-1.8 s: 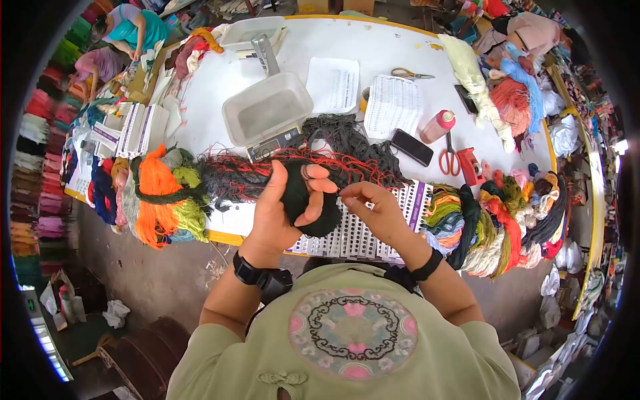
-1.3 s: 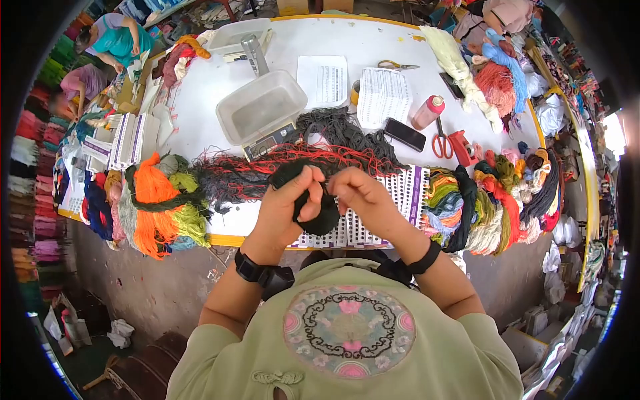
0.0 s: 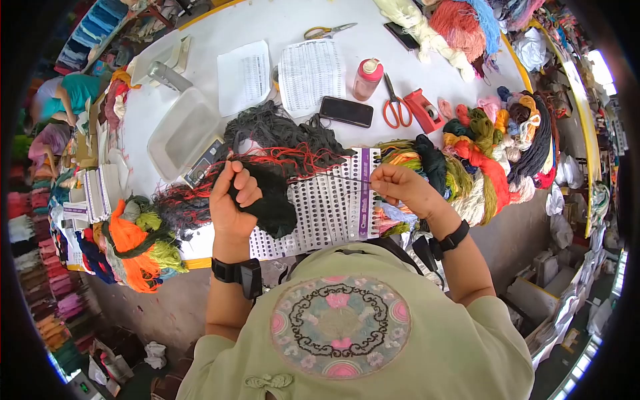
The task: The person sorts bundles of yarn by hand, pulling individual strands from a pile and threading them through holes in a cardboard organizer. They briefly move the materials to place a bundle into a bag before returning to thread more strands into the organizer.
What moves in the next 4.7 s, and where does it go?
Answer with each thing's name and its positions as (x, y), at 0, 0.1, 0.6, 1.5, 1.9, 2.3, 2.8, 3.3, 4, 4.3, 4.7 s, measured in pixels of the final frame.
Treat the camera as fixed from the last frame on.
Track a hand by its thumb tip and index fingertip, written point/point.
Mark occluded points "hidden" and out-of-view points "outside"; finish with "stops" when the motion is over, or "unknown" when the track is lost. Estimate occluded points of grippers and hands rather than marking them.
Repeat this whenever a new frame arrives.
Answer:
dark green-black yarn skein: (268, 200) (269, 194) (257, 192) (229, 232) (256, 242) (213, 239) (160, 254) (157, 266) (221, 232) (257, 205) (290, 191)
left hand: (227, 164)/(236, 168) (227, 159)/(236, 162) (217, 160)/(228, 163) (193, 210)/(206, 198) (228, 216)/(240, 216) (170, 209)/(173, 191) (139, 240)/(134, 203) (139, 253)/(132, 216) (252, 219)/(237, 174) (285, 186)/(270, 153) (315, 167)/(301, 143)
right hand: (374, 185)/(373, 189) (381, 179)/(381, 182) (411, 137)/(406, 142) (447, 145)/(441, 143) (293, 259)/(296, 251) (364, 239)/(367, 237) (388, 218)/(389, 221) (404, 205)/(407, 210) (268, 229)/(259, 214) (300, 192)/(297, 187) (321, 172)/(313, 170)

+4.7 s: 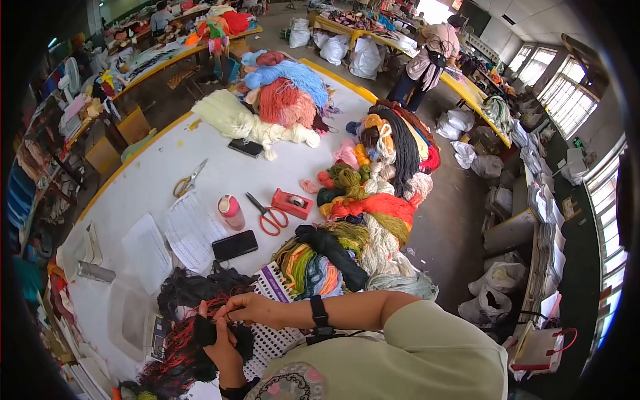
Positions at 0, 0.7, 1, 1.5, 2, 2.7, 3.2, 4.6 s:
dark green-black yarn skein: (215, 340) (201, 342) (210, 341) (212, 338) (212, 333) (207, 333) (205, 332) (192, 325)
left hand: (219, 317)/(203, 303) (222, 322)/(225, 321) (237, 313)/(243, 317) (248, 304)/(251, 309) (249, 301)/(249, 304) (225, 310)/(230, 310) (228, 305)/(233, 303) (191, 302)/(192, 297)
right hand: (227, 317)/(222, 317) (251, 285)/(254, 283) (248, 297)/(250, 294) (253, 297)/(254, 294) (252, 296)/(254, 292) (256, 296)/(257, 293) (245, 303)/(245, 301) (258, 299)/(258, 298)

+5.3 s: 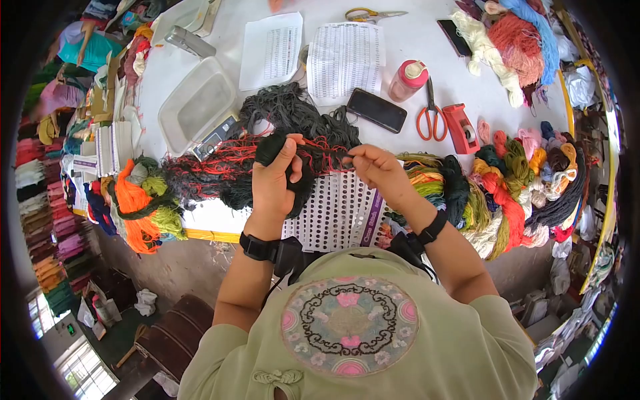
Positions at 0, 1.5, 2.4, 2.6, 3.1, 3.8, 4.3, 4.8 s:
dark green-black yarn skein: (275, 170) (240, 227) (205, 272) (208, 270) (211, 268) (210, 270) (204, 260) (228, 250)
left hand: (290, 139)/(298, 138) (291, 223)/(306, 205) (206, 256)/(215, 264) (201, 248)/(210, 256) (231, 265)/(238, 263) (203, 257)/(216, 256) (215, 263)/(224, 232) (273, 267)/(283, 239)
right hand: (355, 160)/(346, 161) (386, 216)/(371, 224) (382, 289)/(359, 281) (381, 291)/(365, 279) (324, 286)/(327, 264) (463, 311)/(447, 327) (441, 246)/(433, 238) (291, 269)/(294, 262)

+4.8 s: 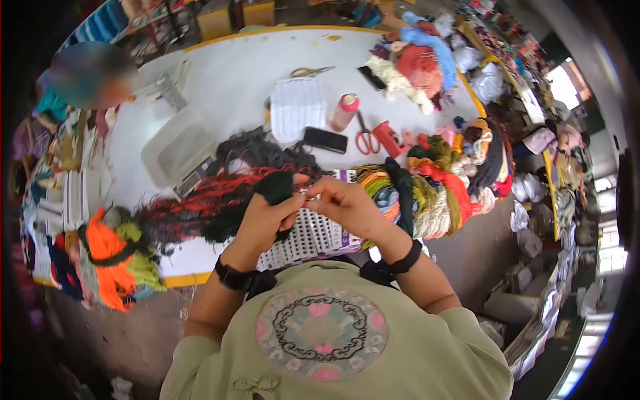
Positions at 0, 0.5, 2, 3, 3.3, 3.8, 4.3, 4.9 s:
dark green-black yarn skein: (258, 200) (255, 206) (259, 201) (264, 192) (268, 188) (272, 188) (252, 188) (271, 192)
left hand: (302, 196)/(303, 181) (305, 186)/(311, 183) (310, 188)/(309, 199) (310, 180)/(310, 185) (318, 179)/(322, 181) (286, 171)/(288, 179) (234, 161)/(240, 169) (298, 183)/(304, 173)
right hand: (310, 211)/(311, 206) (327, 178)/(326, 183) (320, 185)/(323, 185) (320, 185)/(323, 185) (320, 187)/(328, 187) (330, 196)/(323, 180) (328, 198)/(322, 180) (294, 191)/(290, 183)

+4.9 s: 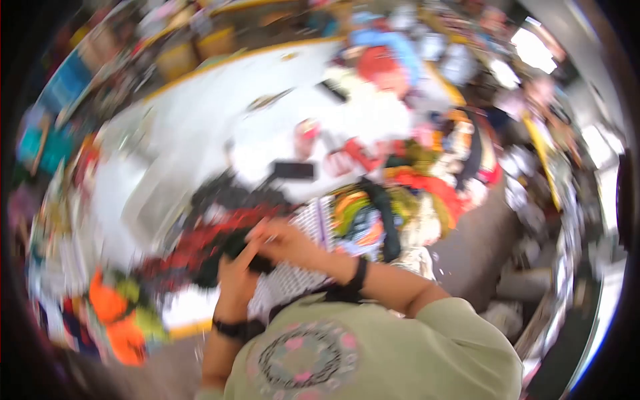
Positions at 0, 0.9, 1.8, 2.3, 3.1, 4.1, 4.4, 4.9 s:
dark green-black yarn skein: (232, 255) (211, 266) (244, 239) (244, 232) (241, 240) (212, 252) (223, 257) (242, 253)
left hand: (255, 242)/(262, 228) (143, 250)/(145, 237) (291, 220)/(291, 227) (295, 218)/(295, 223) (302, 224)/(299, 229) (180, 232)/(185, 232) (250, 243)/(251, 227) (238, 224)/(248, 225)
right hand: (257, 247)/(252, 240) (434, 199)/(426, 204) (303, 212)/(304, 210) (300, 215)/(301, 212) (300, 220)/(298, 217) (294, 231)/(297, 219) (254, 246)/(253, 242) (285, 239)/(281, 235)

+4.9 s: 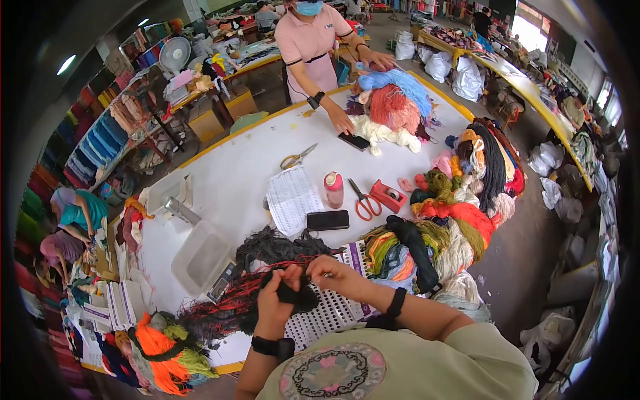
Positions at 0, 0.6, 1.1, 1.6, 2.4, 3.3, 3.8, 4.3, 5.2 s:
dark green-black yarn skein: (280, 295) (266, 290) (285, 279) (288, 274) (284, 276) (290, 274) (289, 280) (261, 280) (284, 276)
left hand: (275, 271)/(284, 272) (251, 279)/(256, 272) (337, 256)/(336, 263) (338, 260)/(339, 263) (307, 256)/(311, 257) (336, 258)/(335, 259) (343, 265)/(345, 268) (224, 270)/(231, 272) (321, 262)/(324, 261)
right hand: (314, 280)/(311, 277) (452, 192)/(451, 191) (340, 260)/(340, 258) (341, 257)/(342, 256) (346, 260)/(345, 260) (345, 261)/(346, 259) (341, 263)/(341, 261) (344, 269)/(345, 263) (347, 255)/(347, 260)

